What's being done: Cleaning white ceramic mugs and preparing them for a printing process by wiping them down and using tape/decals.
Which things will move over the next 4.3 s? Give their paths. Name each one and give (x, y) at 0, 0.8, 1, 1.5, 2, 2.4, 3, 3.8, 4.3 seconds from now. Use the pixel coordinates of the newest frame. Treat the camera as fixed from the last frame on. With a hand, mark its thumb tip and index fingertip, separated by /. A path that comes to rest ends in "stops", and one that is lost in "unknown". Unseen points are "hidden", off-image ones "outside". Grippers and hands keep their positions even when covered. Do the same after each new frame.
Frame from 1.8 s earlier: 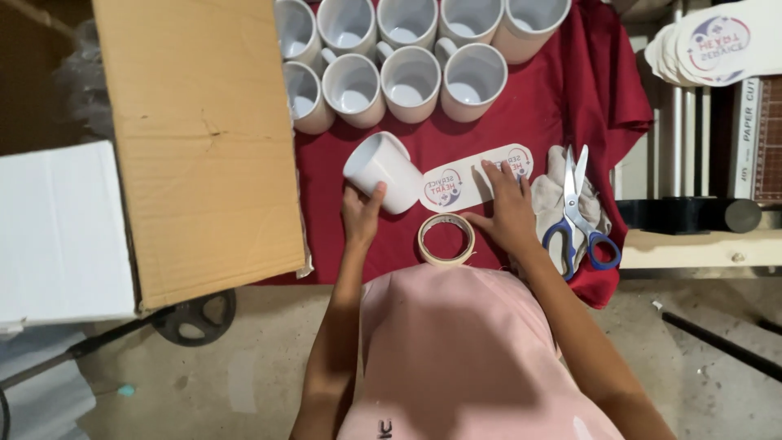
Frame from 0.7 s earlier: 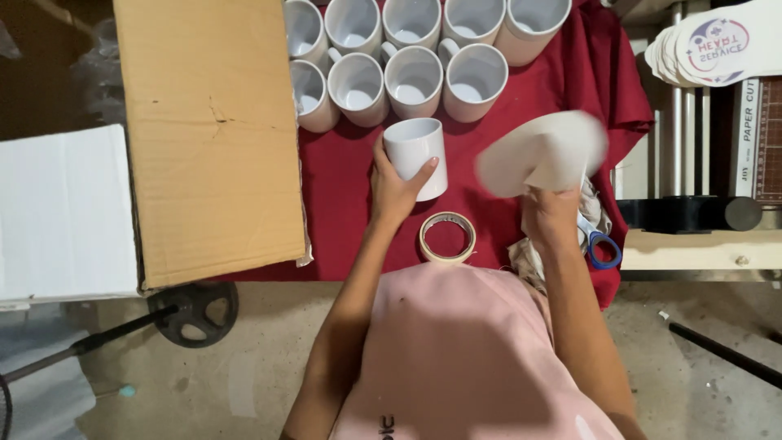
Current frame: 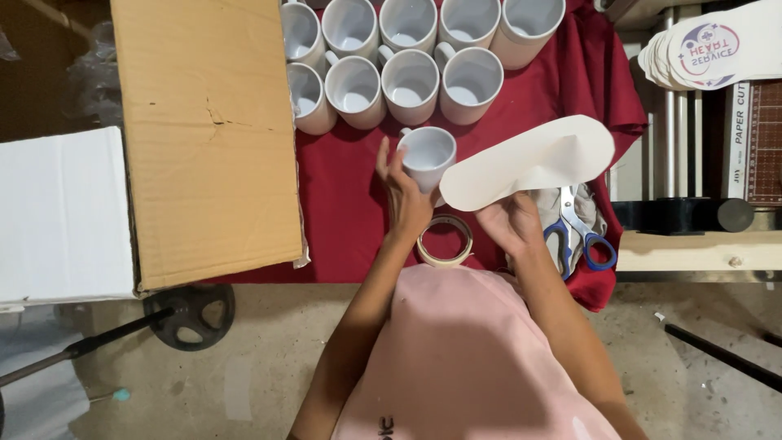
white ceramic mug: (428, 156) (430, 150) (433, 145) (435, 147) (442, 154) (436, 162) (398, 165) (395, 182) (413, 212)
oval printed paper decal: (527, 161) (480, 166) (476, 165) (476, 160) (431, 177) (421, 181) (404, 190) (392, 187) (425, 259)
small strip of tape: hidden hidden hidden hidden hidden (485, 141) (435, 139) (448, 120) (489, 126)
left hand: (446, 177)/(394, 144) (434, 167)/(427, 146) (420, 161)/(424, 146) (441, 181)/(427, 138) (429, 183)/(406, 131) (409, 178)/(382, 152) (419, 189)/(367, 163) (396, 197)/(397, 175) (424, 270)/(410, 179)
right hand: (517, 181)/(500, 168) (477, 183)/(462, 167) (473, 183)/(457, 165) (543, 151)/(512, 141) (453, 178)/(495, 132) (440, 191)/(482, 139) (422, 192)/(437, 135) (413, 178)/(452, 128) (448, 248)/(500, 126)

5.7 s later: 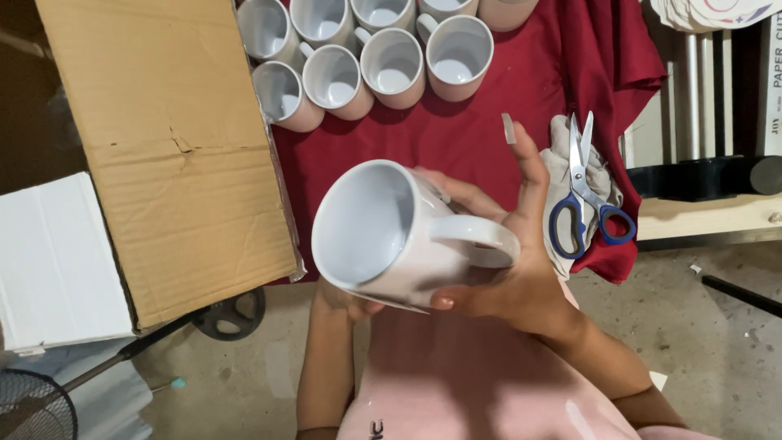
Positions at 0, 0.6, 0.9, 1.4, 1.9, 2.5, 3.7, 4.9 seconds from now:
white ceramic mug: (389, 235) (415, 232) (408, 227) (397, 224) (392, 229) (398, 228) (404, 222) (407, 228)
oval printed paper decal: (385, 297) (423, 294) (415, 285) (392, 280) (388, 292) (393, 282) (405, 273) (416, 276)
small strip of tape: (508, 128) (491, 123) (502, 122) (516, 127) (504, 157) (528, 183) (456, 253) hidden
left hand: (378, 283)/(384, 187) (437, 303)/(409, 215) (429, 286)/(410, 210) (416, 278)/(401, 208) (413, 289)/(392, 213) (420, 287)/(401, 218) (429, 276)/(425, 210) (429, 279)/(416, 206)
right hand: (437, 303)/(514, 126) (485, 186)/(497, 122) (492, 192)/(503, 124) (428, 269)/(526, 129) (424, 290)/(515, 161) (428, 313)/(542, 186) (455, 266)/(462, 245) (467, 247)/(492, 195)

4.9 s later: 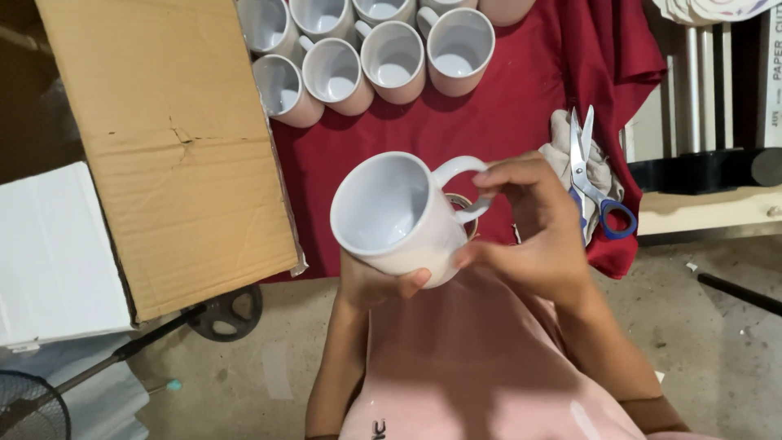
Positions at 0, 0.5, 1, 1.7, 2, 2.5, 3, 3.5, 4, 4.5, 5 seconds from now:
white ceramic mug: (397, 219) (388, 155) (369, 184) (361, 198) stops
oval printed paper decal: (403, 265) (387, 185) (361, 197) (324, 214) stops
roll of masking tape: (459, 216) (459, 216) (453, 210) (462, 185) (458, 197) (464, 206) (465, 215) (457, 212) (451, 203) (457, 200) (461, 194)
blue-handled scissors: (583, 183) (583, 183) (583, 183) (583, 183) (583, 183) (583, 183) (583, 183) (594, 187) (593, 193) (596, 196) (640, 210)
left hand: (424, 272)/(410, 199) (421, 181)/(357, 133) (404, 191)/(346, 172) (372, 219)/(305, 173) (499, 260)/(489, 196) (503, 244)/(473, 189) (483, 224)/(486, 204) (473, 213)/(476, 209) (463, 202)/(472, 206) (467, 202)/(474, 195) (471, 195)/(474, 177)
right hand: (461, 238)/(486, 185) (482, 174)/(506, 136) (472, 220)/(472, 171) (492, 194)/(498, 147) (497, 198)/(498, 149) (499, 217)/(501, 205) (494, 211)/(498, 199) (567, 223)/(601, 186) (571, 231)/(613, 191) (579, 240)/(614, 187) (560, 251)/(643, 190)

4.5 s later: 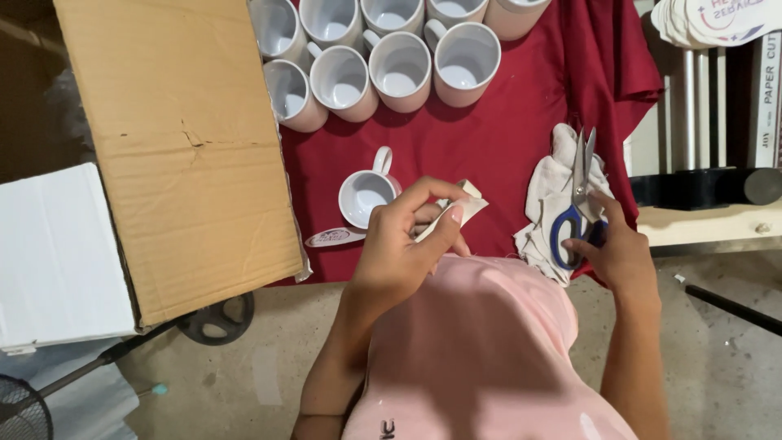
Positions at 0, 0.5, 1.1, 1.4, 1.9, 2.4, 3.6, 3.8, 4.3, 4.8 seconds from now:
roll of masking tape: (452, 210) (455, 206) (417, 215) (408, 220) (405, 221) (407, 219) (438, 220) stops
blue-handled scissors: (580, 204) (623, 218) (506, 243) (508, 244) (508, 234) (506, 227) (538, 231) (522, 228) (493, 235) (490, 232)
small strip of tape: hidden hidden hidden hidden hidden hidden (484, 179) (459, 199) (450, 205) (440, 203)
left hand: (460, 211)/(467, 205) (465, 205)/(467, 187) (457, 202)/(452, 186) (448, 213)/(455, 193) (453, 205)/(455, 193) (463, 201)/(457, 189) (423, 172)/(405, 137) (388, 191)/(368, 151) (445, 206)/(435, 201) (441, 204)/(436, 198)
right hand: (565, 246)/(597, 195) (548, 258)/(625, 199) (497, 295)/(512, 214) (499, 296)/(512, 217) (500, 273)/(520, 216) (499, 255)/(525, 213) (562, 235)/(576, 198) (539, 251)/(559, 194) (514, 250)/(539, 197) (514, 246)/(534, 195)

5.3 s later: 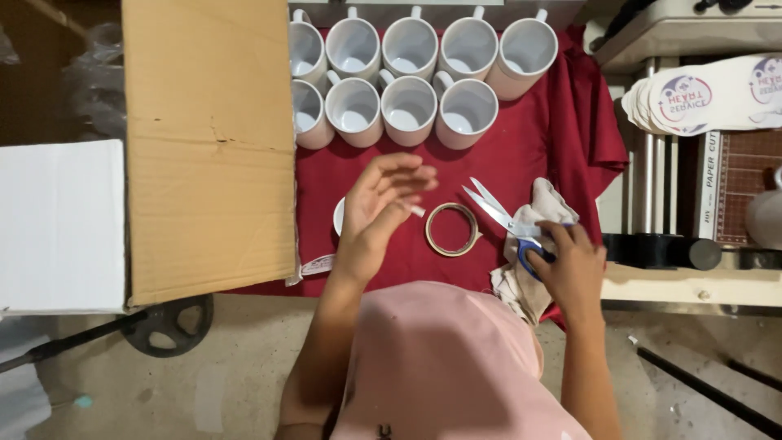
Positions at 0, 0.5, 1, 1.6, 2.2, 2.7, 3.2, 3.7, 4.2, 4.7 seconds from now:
white ceramic mug: (341, 218) (341, 218) (341, 218) (341, 218) (360, 206) (420, 211) (448, 225) (442, 233) (459, 223) (459, 224)
oval printed paper decal: (318, 264) (318, 264) (318, 264) (318, 264) (330, 199) (403, 208) (439, 228) (432, 237) (452, 260) (457, 260)
blue-handled scissors: (516, 229) (504, 220) (460, 163) stops
small strip of tape: (414, 209) (409, 204) (414, 204) (422, 164) (448, 154) (467, 148) (502, 139) (482, 153) (535, 154) (522, 235)
left hand: (414, 199)/(417, 163) (400, 202)/(406, 173) (399, 200)/(412, 164) (353, 221)/(367, 231) (359, 229)/(342, 216) (387, 203)/(407, 190) (434, 205)/(442, 180) (431, 222)/(439, 187) (459, 254)/(429, 185) (454, 264)/(426, 194)
right hand: (529, 256)/(544, 226) (530, 232)/(537, 200) (435, 216)/(441, 180) (426, 159)/(423, 147) (368, 191)/(378, 143) (454, 192)/(473, 150) (481, 199)/(501, 143) (484, 215)/(486, 156) (475, 244)/(530, 164) (568, 263)/(565, 206)

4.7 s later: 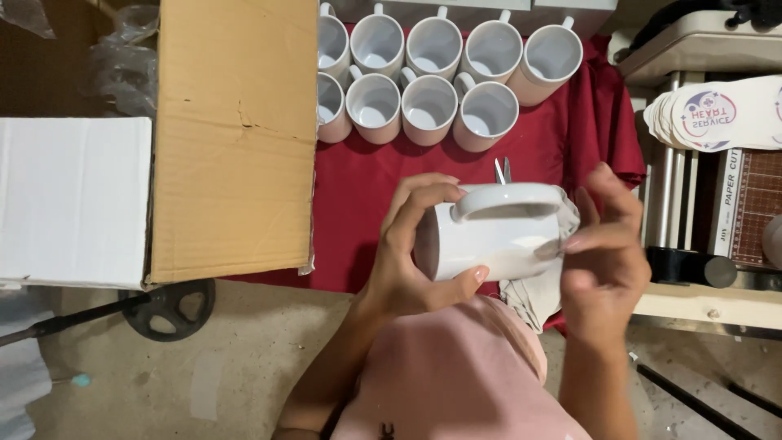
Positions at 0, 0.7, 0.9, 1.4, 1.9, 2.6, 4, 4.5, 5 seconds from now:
white ceramic mug: (491, 232) (478, 232) (478, 235) (477, 216) (470, 207) (468, 211) (538, 157) (523, 151) (520, 147)
oval printed paper decal: (486, 269) (475, 269) (478, 276) (480, 252) (472, 237) (462, 218) (521, 168) (506, 160) (503, 158)
small strip of tape: (552, 249) (505, 254) hidden hidden hidden hidden hidden hidden hidden
left hand: (477, 272)/(455, 199) (471, 272)/(455, 203) (474, 278)/(467, 216) (481, 266)/(466, 201) (474, 246)/(453, 177) (432, 200)/(442, 183) (406, 243)/(411, 235) (404, 246)/(410, 243) (403, 245)/(409, 243)
right hand: (600, 282)/(599, 224) (503, 256)/(525, 244) (502, 265)/(521, 250) (517, 218)/(557, 216) (496, 229)/(526, 197) (535, 245)/(541, 169) (543, 187)/(541, 115) (527, 182)/(532, 111) (516, 172)/(529, 88)

